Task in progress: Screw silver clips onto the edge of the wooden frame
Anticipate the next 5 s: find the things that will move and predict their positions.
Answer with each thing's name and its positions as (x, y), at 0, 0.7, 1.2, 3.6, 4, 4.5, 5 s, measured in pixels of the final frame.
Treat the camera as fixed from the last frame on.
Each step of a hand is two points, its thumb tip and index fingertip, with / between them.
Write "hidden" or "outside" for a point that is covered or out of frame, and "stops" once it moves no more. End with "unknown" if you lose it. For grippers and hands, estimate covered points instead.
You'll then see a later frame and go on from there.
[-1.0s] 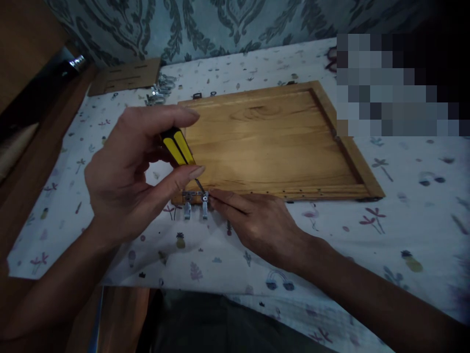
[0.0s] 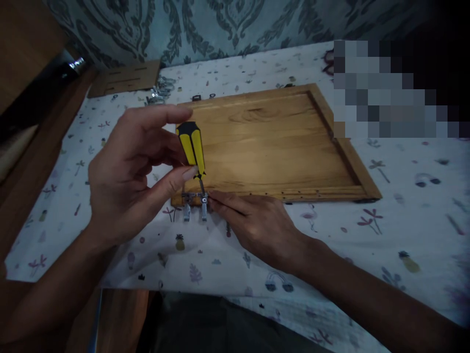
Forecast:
yellow and black screwdriver: (196, 160) (195, 162) (192, 163) (152, 143) (170, 225) (177, 236) (180, 239)
left hand: (199, 174)/(202, 104) (198, 176)/(209, 109) (205, 176)/(202, 121) (157, 136)/(117, 102) (162, 241)/(125, 239) (162, 236)/(161, 241) (192, 243)/(201, 201)

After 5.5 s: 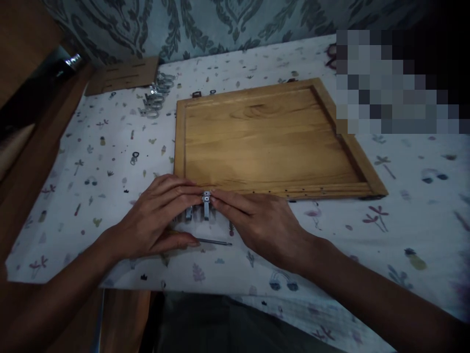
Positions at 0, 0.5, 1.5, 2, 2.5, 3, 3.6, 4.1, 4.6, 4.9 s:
yellow and black screwdriver: (200, 240) (200, 240) (200, 240) (200, 240) (200, 240) (195, 257) (275, 236) hidden (219, 181) (219, 179)
left hand: (199, 243)/(209, 201) (204, 237)/(205, 197) (213, 221)/(198, 184) (209, 220)/(198, 185) (210, 221)/(199, 187) stops
right hand: (231, 207)/(213, 201) (230, 207)/(212, 200) (232, 216)/(214, 204) (225, 237)/(213, 233) (330, 248)/(301, 242) (232, 258)/(208, 249) (267, 243)/(269, 212) unknown

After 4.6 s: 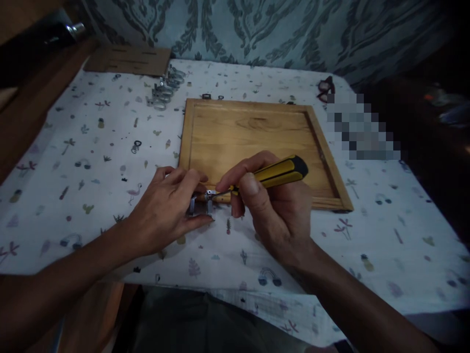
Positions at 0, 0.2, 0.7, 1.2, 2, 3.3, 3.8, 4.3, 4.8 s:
yellow and black screwdriver: (263, 177) (260, 176) (248, 182) (244, 184) (240, 178) (245, 164) (244, 164) (244, 165) (231, 163)
right hand: (240, 172)/(227, 186) (237, 170)/(225, 183) (254, 153)/(238, 137) (257, 176)/(247, 150) (232, 186)/(234, 163) (229, 174)/(245, 155) (226, 170)/(228, 140) (227, 170)/(225, 139) (227, 173)/(204, 122)

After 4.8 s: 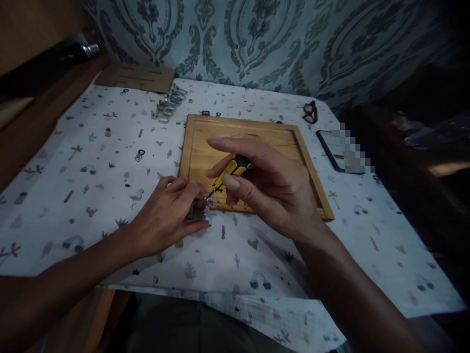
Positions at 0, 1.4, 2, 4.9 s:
yellow and black screwdriver: (227, 176) (242, 175) (235, 181) hidden
right hand: (223, 183)/(207, 144) (231, 173)/(242, 163) (216, 183)/(242, 178) unknown

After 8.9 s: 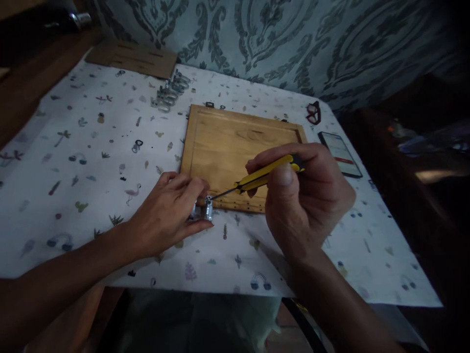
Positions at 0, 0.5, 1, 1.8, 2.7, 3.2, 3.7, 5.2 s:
yellow and black screwdriver: (256, 178) (253, 177) (248, 182) (269, 175) (248, 184) (243, 184) (241, 188) (253, 178)
right hand: (280, 162)/(258, 161) (277, 158)/(257, 159) (245, 166)/(255, 176) (270, 166)/(260, 165) (237, 181)/(242, 182) (229, 189)/(241, 183) (232, 195)/(231, 181) (249, 173)/(260, 174)

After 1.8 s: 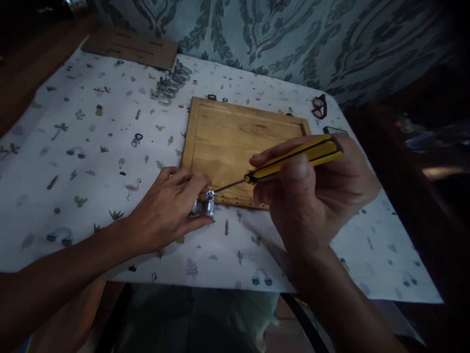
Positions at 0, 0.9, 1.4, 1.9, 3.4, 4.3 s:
yellow and black screwdriver: (278, 168) (254, 178) (249, 178) (247, 182) (259, 172) (251, 170)
right hand: (279, 158)/(266, 158) (242, 174)/(247, 176) (233, 183)/(246, 177) (236, 190)/(235, 174) (255, 166)/(266, 168) (229, 174)/(247, 165)

